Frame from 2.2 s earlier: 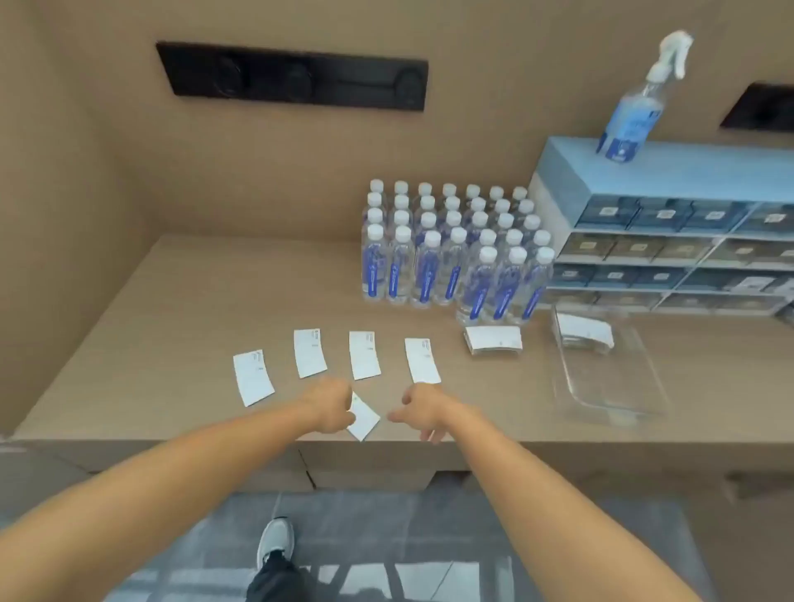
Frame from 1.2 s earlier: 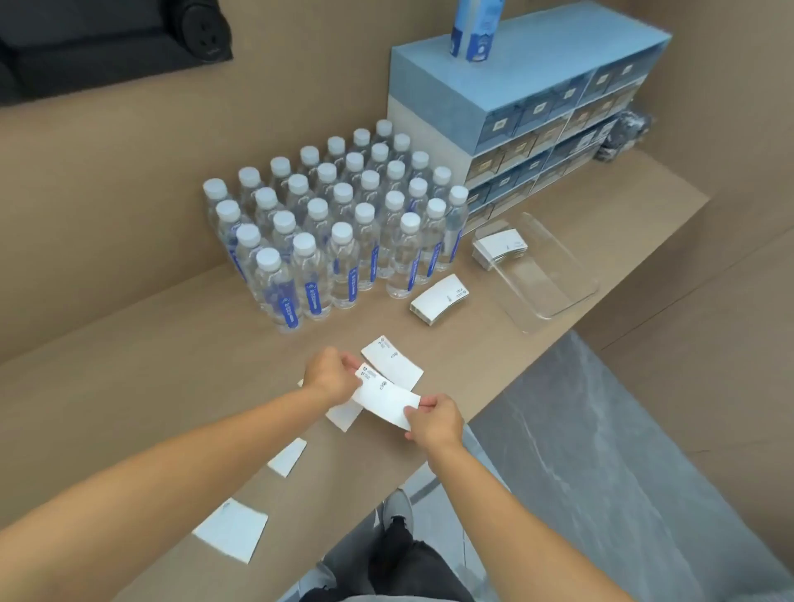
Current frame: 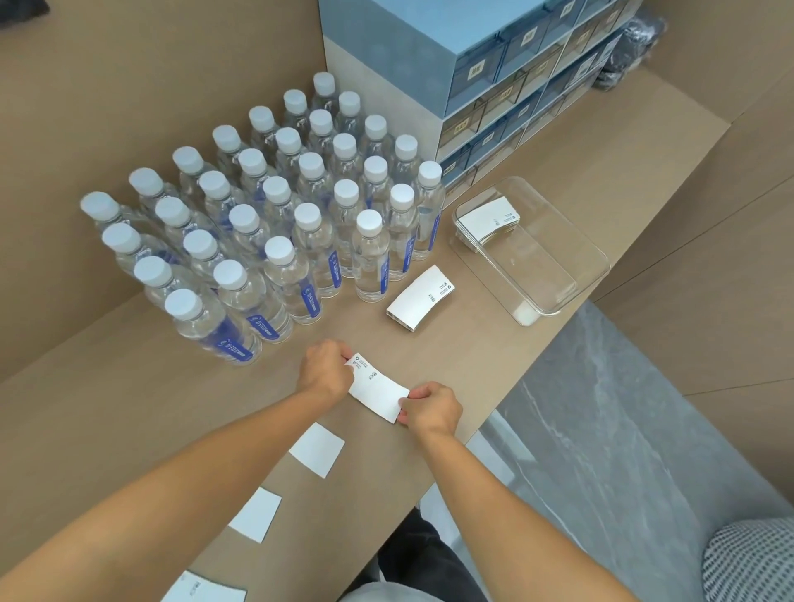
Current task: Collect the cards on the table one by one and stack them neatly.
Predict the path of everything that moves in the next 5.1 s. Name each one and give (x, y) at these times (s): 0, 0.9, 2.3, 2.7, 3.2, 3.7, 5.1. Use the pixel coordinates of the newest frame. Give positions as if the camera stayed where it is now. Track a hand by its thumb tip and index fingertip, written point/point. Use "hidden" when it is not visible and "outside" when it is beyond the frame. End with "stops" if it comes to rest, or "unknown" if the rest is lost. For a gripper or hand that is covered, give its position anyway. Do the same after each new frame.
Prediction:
white curved card: (377, 389) (362, 399) hidden hidden hidden hidden hidden
white curved card: (318, 448) (310, 442) (376, 385) (377, 388) (375, 388) (361, 381) (382, 374)
white curved card: (256, 514) (256, 514) (256, 514) (256, 514) (256, 514) (256, 514) (237, 511)
left hand: (341, 364)/(351, 357) (279, 419)/(277, 411) (340, 360)/(350, 352) (343, 363)/(352, 358) (341, 364)/(347, 361) (290, 394)/(300, 397) (197, 485)/(205, 478)
right hand: (408, 404)/(408, 399) (337, 470)/(334, 469) (408, 418)/(402, 400) (412, 417)/(402, 401) (409, 414)/(402, 401) (386, 403)/(379, 407) (268, 531)/(266, 520)

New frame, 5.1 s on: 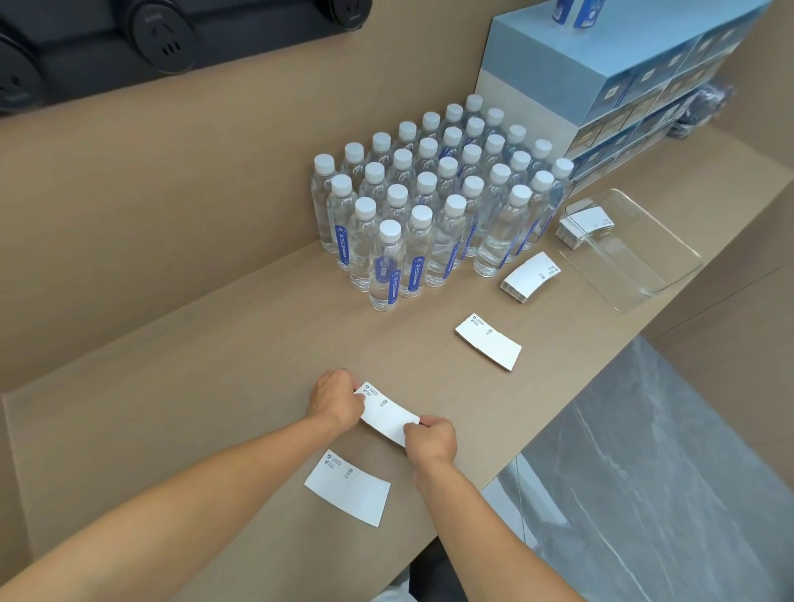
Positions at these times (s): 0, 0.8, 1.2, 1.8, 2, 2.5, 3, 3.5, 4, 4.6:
white curved card: (388, 413) (486, 353) (487, 342) stops
white curved card: (347, 488) (347, 488) (347, 488) (347, 488) (347, 488) (347, 488) (352, 491) (363, 485) (396, 440) (480, 359)
left hand: (354, 390)/(355, 390) (461, 329)/(456, 325) (466, 318)/(462, 316) (467, 319)/(465, 317) (458, 319)/(457, 317) (403, 374)/(401, 370) (341, 443)/(334, 435) (333, 464)/(320, 458) (361, 435)/(366, 422) (455, 338)/(462, 329)
right hand: (414, 434)/(412, 424) (520, 371)/(519, 358) (518, 359)/(514, 345) (514, 362)/(517, 349) (519, 360)/(521, 351) (448, 406)/(452, 398) (398, 488)/(398, 489) (382, 509)/(385, 499) (428, 463)/(429, 445) (517, 390)/(507, 388)

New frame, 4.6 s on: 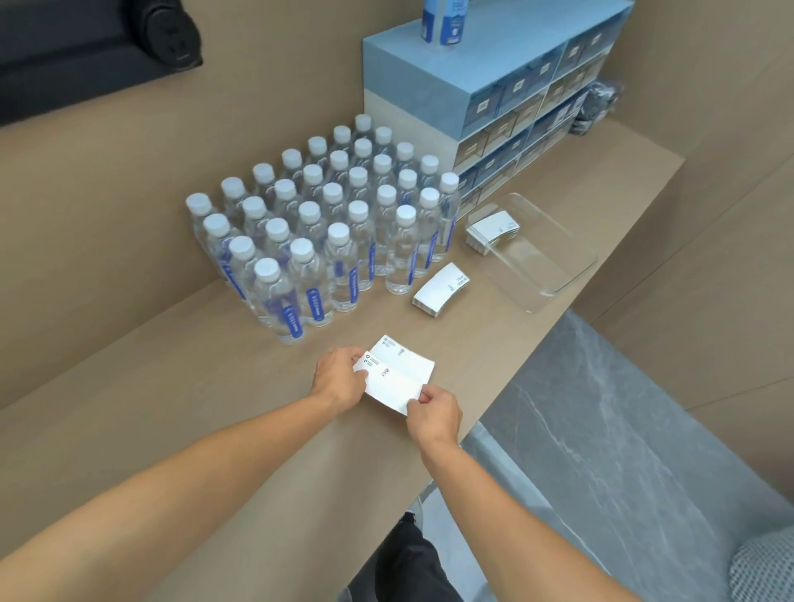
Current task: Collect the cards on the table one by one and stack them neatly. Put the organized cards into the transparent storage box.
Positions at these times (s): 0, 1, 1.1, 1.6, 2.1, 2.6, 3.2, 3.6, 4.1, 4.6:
white curved card: (390, 384) (400, 370) (401, 372) (396, 376) (387, 362) (403, 326) (441, 303) (467, 302) (453, 281) (438, 292)
left hand: (357, 368)/(367, 357) (380, 348)/(383, 343) (380, 351)/(381, 346) (378, 364)/(379, 356) (372, 351)/(372, 338) (405, 322)/(409, 315) (464, 299)/(467, 300) (501, 288)/(498, 285) (464, 275)/(459, 270) (440, 283)/(436, 287)
right hand: (423, 413)/(413, 413) (432, 380)/(422, 376) (430, 380)/(426, 371) (427, 383)/(426, 373) (421, 366)/(413, 351) (406, 356)/(399, 349) (460, 305)/(447, 309) (476, 257)/(469, 266) (465, 242)/(470, 260) (468, 268)/(463, 272)

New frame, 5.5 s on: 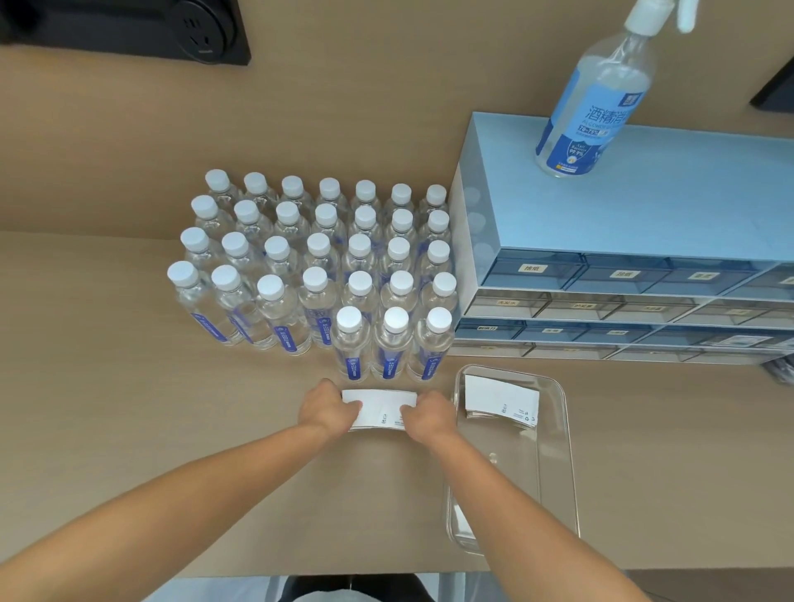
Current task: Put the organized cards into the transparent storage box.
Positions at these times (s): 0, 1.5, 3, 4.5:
white curved card: (378, 408) (375, 419) (525, 443) (508, 425)
thick stack of white cards: (378, 415) (373, 428) (515, 452) (500, 429)
left hand: (357, 398)/(338, 398) (350, 406)/(365, 406) (505, 405)/(499, 422) (493, 426)/(470, 428)
right hand: (408, 406)/(414, 410) (400, 423)/(393, 407) (539, 435)/(526, 427) (542, 440)/(552, 418)

